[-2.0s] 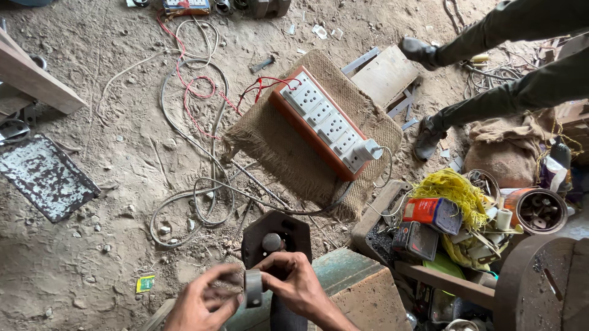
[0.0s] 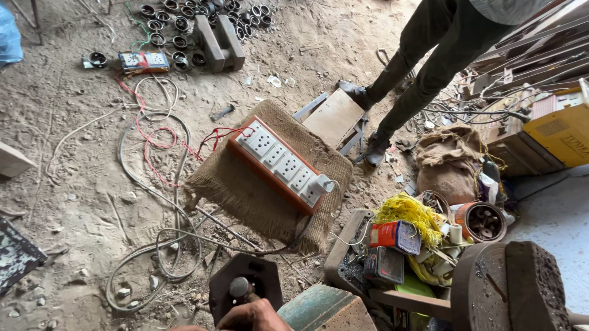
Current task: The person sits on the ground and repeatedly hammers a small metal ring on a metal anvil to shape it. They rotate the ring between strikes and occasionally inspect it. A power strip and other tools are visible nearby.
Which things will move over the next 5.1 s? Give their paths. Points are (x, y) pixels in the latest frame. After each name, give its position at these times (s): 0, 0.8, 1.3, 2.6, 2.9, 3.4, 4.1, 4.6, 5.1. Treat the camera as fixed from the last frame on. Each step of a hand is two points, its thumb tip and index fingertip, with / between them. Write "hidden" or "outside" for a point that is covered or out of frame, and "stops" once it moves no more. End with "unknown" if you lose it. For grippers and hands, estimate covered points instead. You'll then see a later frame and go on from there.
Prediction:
small metal ring: hidden outside outside outside (216, 326) (191, 312) (212, 289) (221, 283) (222, 284)
wooden-handled hammer: (242, 290) (242, 290) (242, 290) (242, 290) (242, 290) (251, 296) (269, 282) (260, 288) (255, 287)
left hand: (200, 328)/(203, 316) outside/(212, 326) outside/(211, 328) outside/(211, 304) outside/(208, 307) (173, 330)/(192, 285) (225, 303)/(212, 273) (234, 297)/(219, 268) (234, 297)/(224, 269)
right hand: (226, 324)/(223, 327) (227, 330)/(220, 318) (229, 330)/(221, 320) (230, 321)/(229, 321) (229, 313)/(226, 322) (261, 323)/(272, 302) (278, 316)/(291, 293) (268, 316)/(274, 288) (265, 318)/(269, 288)

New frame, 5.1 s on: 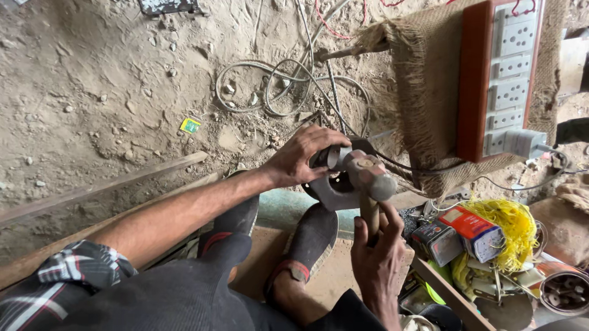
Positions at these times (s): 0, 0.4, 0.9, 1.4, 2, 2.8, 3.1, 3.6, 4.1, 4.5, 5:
wooden-handled hammer: (368, 186) (360, 185) (383, 196) (376, 187) (362, 184) (352, 190) (372, 184) (400, 178) (429, 217) (397, 191) (394, 184)
left hand: (340, 177)/(348, 146) (342, 178)/(351, 147) (344, 180)/(350, 141) (340, 173)/(348, 136) (341, 181)/(346, 141) (338, 172)/(344, 142) (331, 170)/(344, 142) (332, 171)/(346, 143) (341, 176)/(341, 138) stops
right hand: (359, 218)/(386, 199) (352, 220)/(376, 199) (369, 222)/(401, 210) (364, 218)/(392, 196) (358, 219)/(381, 192) (344, 223)/(368, 199) (365, 224)/(390, 198) (385, 218)/(415, 191) (398, 242)/(428, 228) (382, 228)/(409, 209) (377, 222)/(403, 199)

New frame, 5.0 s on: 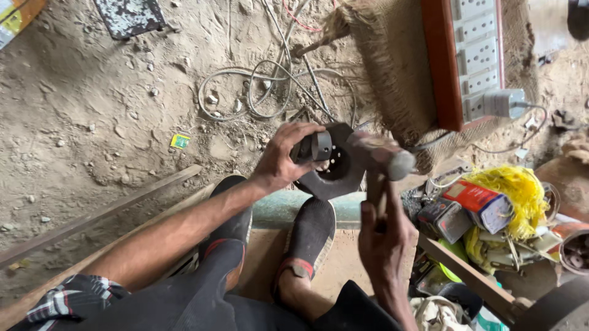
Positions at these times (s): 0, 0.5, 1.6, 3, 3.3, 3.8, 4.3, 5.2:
small metal ring: (320, 146) (321, 148) (296, 120) (314, 146) (308, 146) (314, 151) (317, 144) (319, 150)
wooden-handled hammer: (379, 165) (367, 164) (354, 198) (347, 171) (344, 163) (352, 157) stops
left hand: (325, 167)/(321, 129) (323, 168)/(320, 127) (294, 145)/(297, 98) (322, 169)/(313, 114) (322, 169)/(312, 113) (321, 170)/(308, 120) (324, 168)/(317, 120) (321, 174)/(324, 130)
right hand: (367, 205)/(389, 179) (356, 202)/(379, 177) (349, 228)/(368, 202) (343, 200)/(361, 187) (340, 196)/(354, 197) (349, 196)/(359, 200) (349, 192)/(361, 193) (347, 190)/(358, 192)

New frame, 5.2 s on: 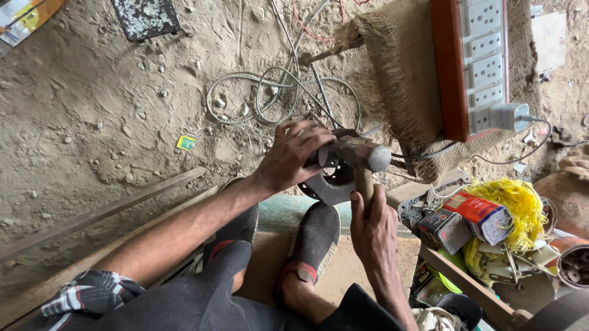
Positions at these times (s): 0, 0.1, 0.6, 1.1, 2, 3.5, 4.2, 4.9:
wooden-handled hammer: (362, 164) (361, 165) (381, 166) (359, 162) (348, 178) (353, 176) (371, 184) (374, 167)
right hand: (354, 194)/(365, 197) (356, 195)/(367, 198) (368, 195)/(376, 195) (356, 193)/(365, 194) (345, 208)/(362, 206) (348, 206)/(363, 199) (363, 210)/(377, 202) (367, 200)/(372, 202)

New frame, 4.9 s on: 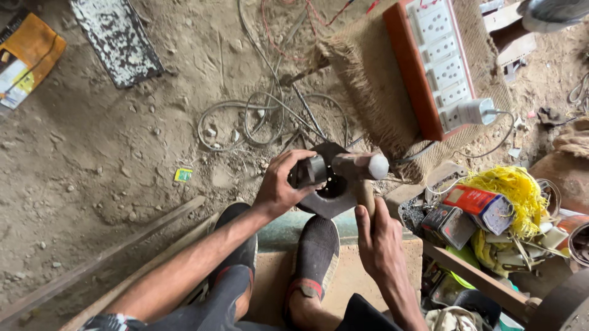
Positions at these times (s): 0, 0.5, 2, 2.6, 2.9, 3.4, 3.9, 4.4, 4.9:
small metal ring: (315, 170) (293, 168) (319, 208) (307, 210) (298, 199) (274, 182) (318, 165) (314, 171) (312, 174)
wooden-handled hammer: (362, 176) (335, 189) (348, 174) (348, 174) (348, 174) (337, 186) (350, 190) (355, 183) (345, 174)
left hand: (321, 186)/(311, 153) (285, 191)/(297, 146) (326, 223)/(322, 197) (311, 222)/(310, 200) (296, 210)/(293, 183) (297, 179)/(290, 155) (324, 185)/(318, 149) (316, 188)/(313, 154) (318, 188)/(311, 159)
right hand: (360, 208)/(366, 208) (335, 216)/(353, 178) (323, 228)/(327, 192) (318, 227)/(323, 192) (312, 226)/(324, 195) (323, 223)/(332, 192) (351, 220)/(361, 196) (358, 214)/(370, 186) (348, 206)/(359, 174)

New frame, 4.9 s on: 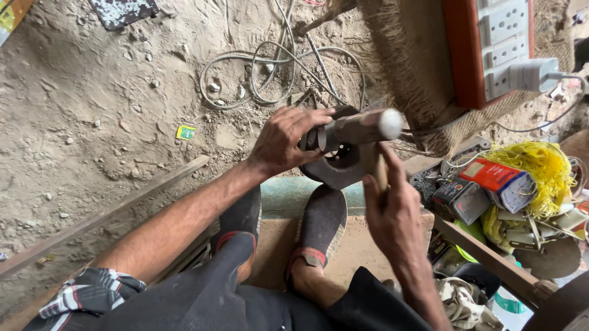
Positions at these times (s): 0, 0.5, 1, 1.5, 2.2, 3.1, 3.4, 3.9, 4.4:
small metal ring: (326, 137) (327, 133) (327, 135) (327, 134) (330, 128) (311, 113) (263, 113) (266, 141) (249, 135)
wooden-handled hammer: (369, 137) (375, 151) (373, 154) (366, 156) (378, 151) (365, 162) (350, 168) (343, 169) (334, 183)
left hand: (331, 153)/(327, 120) (326, 160)/(326, 118) (329, 159)/(324, 115) (330, 159)/(321, 114) (328, 153)/(327, 110) (311, 134)/(308, 97) (264, 138)/(265, 90) (266, 154)/(275, 121) (255, 147)/(254, 121)
right hand: (366, 176)/(384, 139) (365, 182)/(383, 162) (362, 186)/(382, 164) (360, 188)/(380, 166) (366, 187)/(386, 164) (359, 194)/(385, 172) (348, 193)/(367, 180) (340, 198)/(357, 173) (441, 168)/(519, 128)

